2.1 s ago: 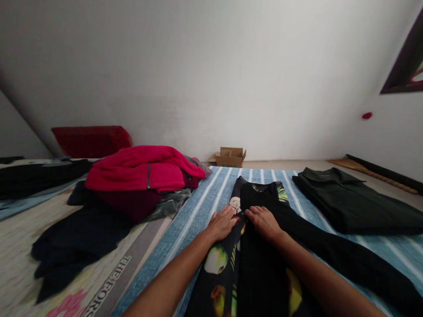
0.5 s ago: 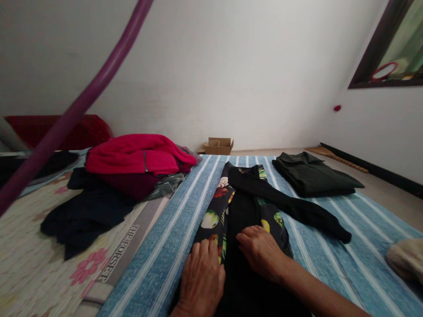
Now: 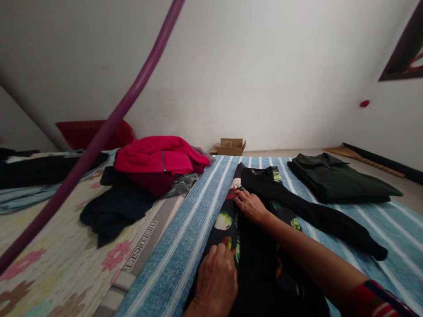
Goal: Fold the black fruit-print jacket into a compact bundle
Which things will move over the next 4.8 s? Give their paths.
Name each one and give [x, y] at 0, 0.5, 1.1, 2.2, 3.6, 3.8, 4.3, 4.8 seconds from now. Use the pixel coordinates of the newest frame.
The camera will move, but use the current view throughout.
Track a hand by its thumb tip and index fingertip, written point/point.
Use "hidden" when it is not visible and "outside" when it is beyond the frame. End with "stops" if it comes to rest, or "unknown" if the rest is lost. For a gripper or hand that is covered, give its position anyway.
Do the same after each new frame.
left hand: [225, 261]/[233, 261] [224, 265]/[236, 260] [230, 268]/[241, 269] [231, 281]/[242, 280] [240, 280]/[244, 281] [223, 253]/[221, 240] [234, 265]/[225, 240] [232, 261]/[225, 239]
right hand: [241, 204]/[238, 202] [245, 201]/[243, 200] [249, 200]/[243, 197] [244, 202]/[247, 203] [243, 251]/[235, 249] [244, 251]/[237, 250] [248, 250]/[240, 250] [245, 270]/[238, 254]

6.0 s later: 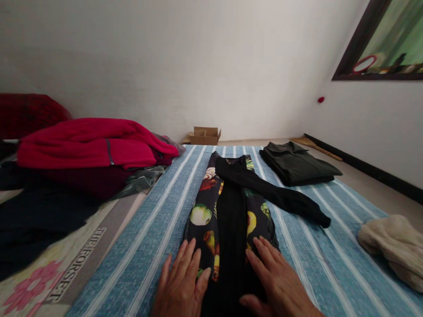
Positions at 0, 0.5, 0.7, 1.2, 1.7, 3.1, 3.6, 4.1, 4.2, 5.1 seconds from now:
black fruit-print jacket: [232, 222] [232, 224] [233, 223] [233, 225] [232, 226] [232, 226] [231, 226] [232, 224] [232, 226] [240, 230]
left hand: [204, 274]/[204, 251] [210, 277]/[205, 255] [210, 277]/[206, 255] [210, 276]/[206, 255] [213, 279]/[207, 256] [216, 275]/[217, 257] [208, 271]/[217, 261] [205, 273]/[217, 262] [207, 272]/[220, 262] [162, 254]/[168, 245]
right hand: [245, 300]/[244, 254] [256, 311]/[243, 262] [263, 290]/[244, 265] [286, 263]/[276, 250] [264, 288]/[253, 269] [260, 285]/[244, 266] [253, 271]/[245, 260] [208, 200]/[214, 204] [210, 199]/[214, 203] [221, 201]/[224, 203]

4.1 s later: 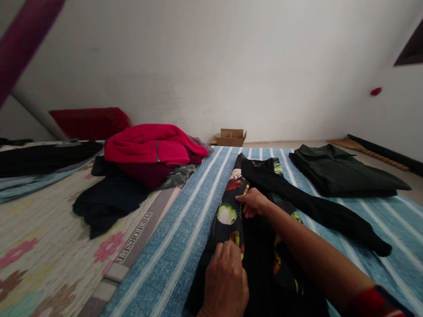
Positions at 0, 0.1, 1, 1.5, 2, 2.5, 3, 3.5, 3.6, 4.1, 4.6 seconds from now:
black fruit-print jacket: [258, 225] [258, 227] [266, 232] [263, 231] [264, 235] [261, 228] [260, 218] stops
left hand: [231, 267]/[243, 259] [234, 266]/[246, 260] [196, 239]/[201, 233] [254, 256]/[245, 231] [256, 261]/[246, 235] [237, 229]/[240, 218] [240, 190]/[244, 185] [243, 191]/[245, 185] [242, 192]/[245, 185] [253, 198]/[253, 185] [267, 206]/[267, 196]
right hand: [235, 197]/[240, 202] [236, 197]/[240, 201] [246, 200]/[250, 202] [244, 200]/[247, 202] [240, 202]/[241, 197] [234, 220]/[234, 210] [235, 224]/[234, 212] [271, 212]/[271, 212] [273, 214]/[273, 214] [277, 218]/[274, 215] [274, 212]/[273, 216]

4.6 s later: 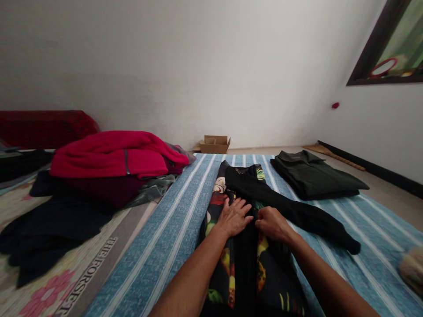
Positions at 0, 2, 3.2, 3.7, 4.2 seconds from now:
black fruit-print jacket: [245, 229] [245, 232] [246, 240] stops
right hand: [260, 224]/[259, 228] [257, 228]/[257, 232] [257, 257]/[264, 261] [265, 279]/[261, 260] outside

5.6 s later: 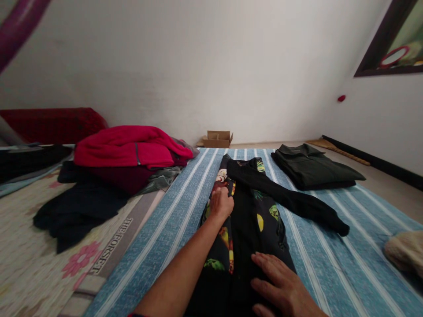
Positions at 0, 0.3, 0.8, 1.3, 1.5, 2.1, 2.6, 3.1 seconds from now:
black fruit-print jacket: [243, 225] [244, 224] [245, 223] [245, 222] [243, 220] [241, 216] stops
left hand: [230, 197]/[229, 193] [230, 206]/[228, 202] [230, 205]/[232, 206] [233, 208]/[235, 196] [234, 209]/[235, 196] [232, 205]/[235, 196] [228, 197]/[231, 194] [227, 189]/[231, 177]
right hand: [256, 306]/[253, 287] [256, 302]/[253, 286] [256, 305]/[253, 286] [259, 284]/[252, 269] [248, 227]/[243, 232] [228, 190]/[226, 192] [242, 188]/[238, 189] [298, 196]/[301, 198]

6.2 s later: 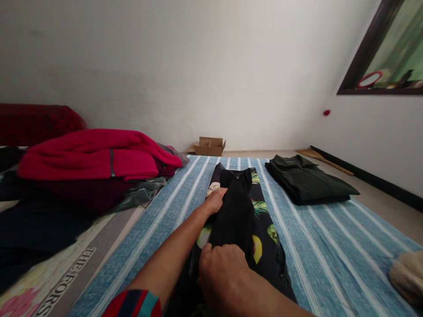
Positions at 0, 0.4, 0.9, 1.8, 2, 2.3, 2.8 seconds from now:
black fruit-print jacket: [235, 234] [233, 234] [234, 228] [233, 225] stops
left hand: [231, 203]/[233, 199] [225, 201]/[227, 203] [238, 184]/[230, 187] [238, 179]/[235, 181] [240, 178]/[237, 178] [236, 177]/[235, 177] [235, 176]/[233, 176]

